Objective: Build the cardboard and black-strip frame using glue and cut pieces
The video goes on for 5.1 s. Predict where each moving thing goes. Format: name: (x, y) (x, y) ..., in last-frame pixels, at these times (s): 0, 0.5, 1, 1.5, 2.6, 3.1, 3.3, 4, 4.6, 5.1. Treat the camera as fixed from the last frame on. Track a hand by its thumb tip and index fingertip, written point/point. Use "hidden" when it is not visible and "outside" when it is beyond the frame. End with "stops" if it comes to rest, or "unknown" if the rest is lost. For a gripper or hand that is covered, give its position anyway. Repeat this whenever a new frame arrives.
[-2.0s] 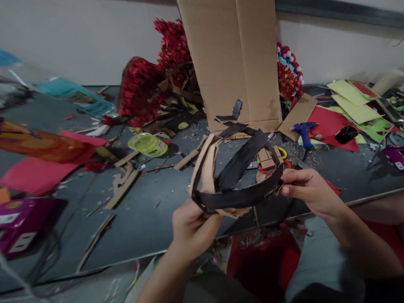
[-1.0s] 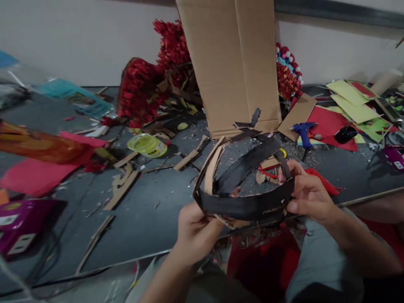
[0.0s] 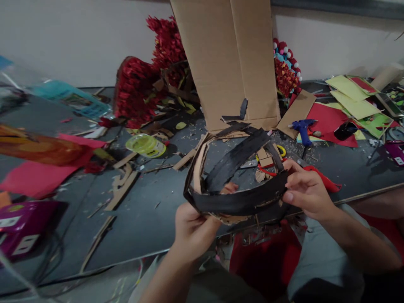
cardboard and black-strip frame: (235, 173) (239, 173) (240, 173) (236, 169) (224, 165) (229, 166) (229, 166) (240, 168) (240, 170) (250, 173)
small cardboard scrap: hidden hidden hidden (278, 189) (291, 182) (286, 178) (284, 174) (297, 181) (295, 179) hidden
left hand: (231, 208)/(237, 206) (234, 212)/(237, 211) (227, 215)/(231, 213) (224, 206)/(225, 203) (213, 202)/(211, 197) (217, 201)/(213, 197) (217, 202)/(212, 197) (226, 203)/(228, 198) (227, 204)/(221, 204) (233, 207)/(229, 205)
right hand: (281, 200)/(280, 193) (282, 197)/(281, 192) (281, 194)/(282, 187) (279, 186)/(281, 182) (293, 179)/(292, 180) (286, 176)/(292, 172) (285, 177)/(291, 171) (301, 180)/(296, 178) (297, 183)/(292, 179) (301, 191)/(293, 194)

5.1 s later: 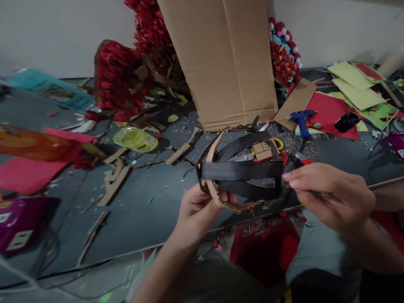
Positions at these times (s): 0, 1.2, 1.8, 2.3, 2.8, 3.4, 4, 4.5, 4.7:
left hand: (222, 205)/(220, 202) (224, 204)/(227, 205) (228, 208)/(228, 216) (225, 202)/(226, 216) (224, 202)/(227, 212) (232, 206)/(226, 215) (225, 206)/(219, 220) (227, 205)/(224, 218) (227, 209)/(224, 217)
right hand: (296, 188)/(285, 193) (295, 190)/(293, 204) (305, 192)/(297, 212) (304, 197)/(303, 218) (300, 197)/(306, 219) (300, 189)/(313, 219) (300, 183)/(318, 212) (298, 187)/(318, 216) (301, 188)/(312, 215)

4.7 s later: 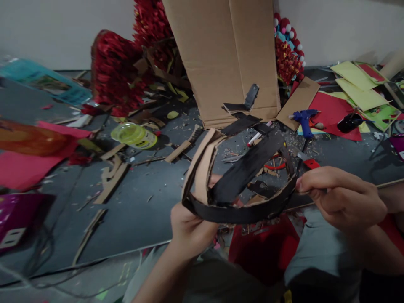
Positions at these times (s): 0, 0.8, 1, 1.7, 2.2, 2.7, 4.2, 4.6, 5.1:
cardboard and black-strip frame: (240, 173) (238, 172) (236, 173) (242, 168) (221, 146) (209, 127) (255, 158) (254, 162) (264, 165)
left hand: (231, 209)/(227, 218) (232, 217)/(233, 212) (231, 218)/(231, 214) (230, 205)/(233, 208) (213, 170)/(215, 164) (206, 144)/(211, 137) (228, 159)/(234, 157) (223, 158)/(231, 157) (229, 181)/(228, 173)
right hand: (308, 189)/(319, 217) (307, 201)/(312, 221) (306, 188)/(310, 208) (304, 188)/(319, 213) (293, 148)/(304, 158) (307, 102)/(304, 89) (322, 133)/(316, 133) (305, 145)/(300, 144) (303, 157)/(296, 160)

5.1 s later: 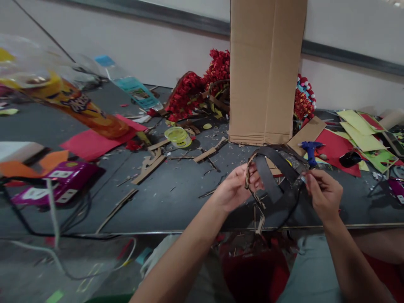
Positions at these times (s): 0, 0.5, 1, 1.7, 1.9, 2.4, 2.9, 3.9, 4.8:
cardboard and black-strip frame: (275, 177) (278, 187) (288, 194) (290, 197) (289, 198) (287, 190) (290, 184) (286, 197) (284, 177)
left hand: (253, 180)/(249, 177) (257, 186)/(253, 182) (261, 191)/(259, 191) (264, 189)/(265, 188) (265, 189)/(267, 184) (265, 182)/(265, 178) (269, 181)/(272, 177) (272, 179)/(270, 179) (264, 171)/(262, 170)
right hand: (305, 177)/(299, 180) (297, 195)/(273, 182) (299, 214)/(278, 208) (287, 229)/(275, 222) (284, 231)/(271, 223) (282, 222)/(266, 211) (292, 203)/(276, 199) (271, 226)/(253, 218) (290, 189)/(271, 183)

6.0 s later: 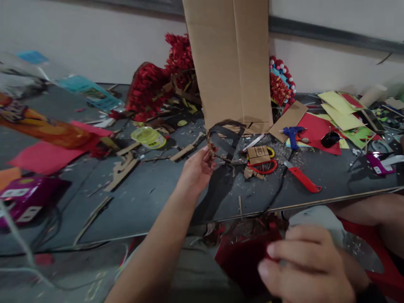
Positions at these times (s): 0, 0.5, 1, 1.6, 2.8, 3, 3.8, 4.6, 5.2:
cardboard and black-strip frame: (227, 143) (232, 152) (236, 153) (236, 153) (236, 153) (236, 153) (237, 150) (236, 155) (232, 158)
short cardboard strip: (182, 153) (182, 153) (182, 153) (186, 150) (246, 184) (245, 184) (263, 164) (245, 170) (243, 172)
left hand: (211, 147)/(211, 147) (216, 148)/(216, 150) (224, 159)/(220, 153) (194, 156)/(197, 150) (243, 185)/(246, 184) (243, 187)/(247, 186) (235, 155)/(232, 157) (227, 148)/(223, 158) (229, 152)/(224, 158)

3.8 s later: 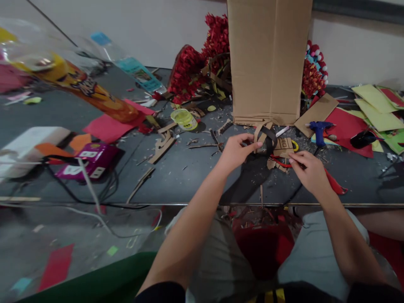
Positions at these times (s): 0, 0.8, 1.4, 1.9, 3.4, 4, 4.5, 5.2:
cardboard and black-strip frame: (263, 140) (264, 145) (262, 147) (263, 149) (261, 146) (264, 149) (263, 146) (265, 145)
short cardboard strip: (291, 157) (279, 159) (275, 161) (276, 162) (278, 161) (273, 163) (280, 158) (282, 156)
left hand: (263, 144)/(258, 146) (259, 136)/(252, 146) (263, 139)/(255, 145) (262, 140)/(254, 147) (251, 131)/(247, 141) (259, 134)/(252, 148) (254, 131)/(247, 146) (253, 132)/(247, 147)
right hand: (291, 160)/(285, 155) (287, 169)/(278, 160) (280, 172)/(273, 163) (279, 173)/(272, 164) (283, 171)/(277, 163) (280, 173)/(273, 163) (287, 169)/(281, 159) (289, 168)/(285, 157)

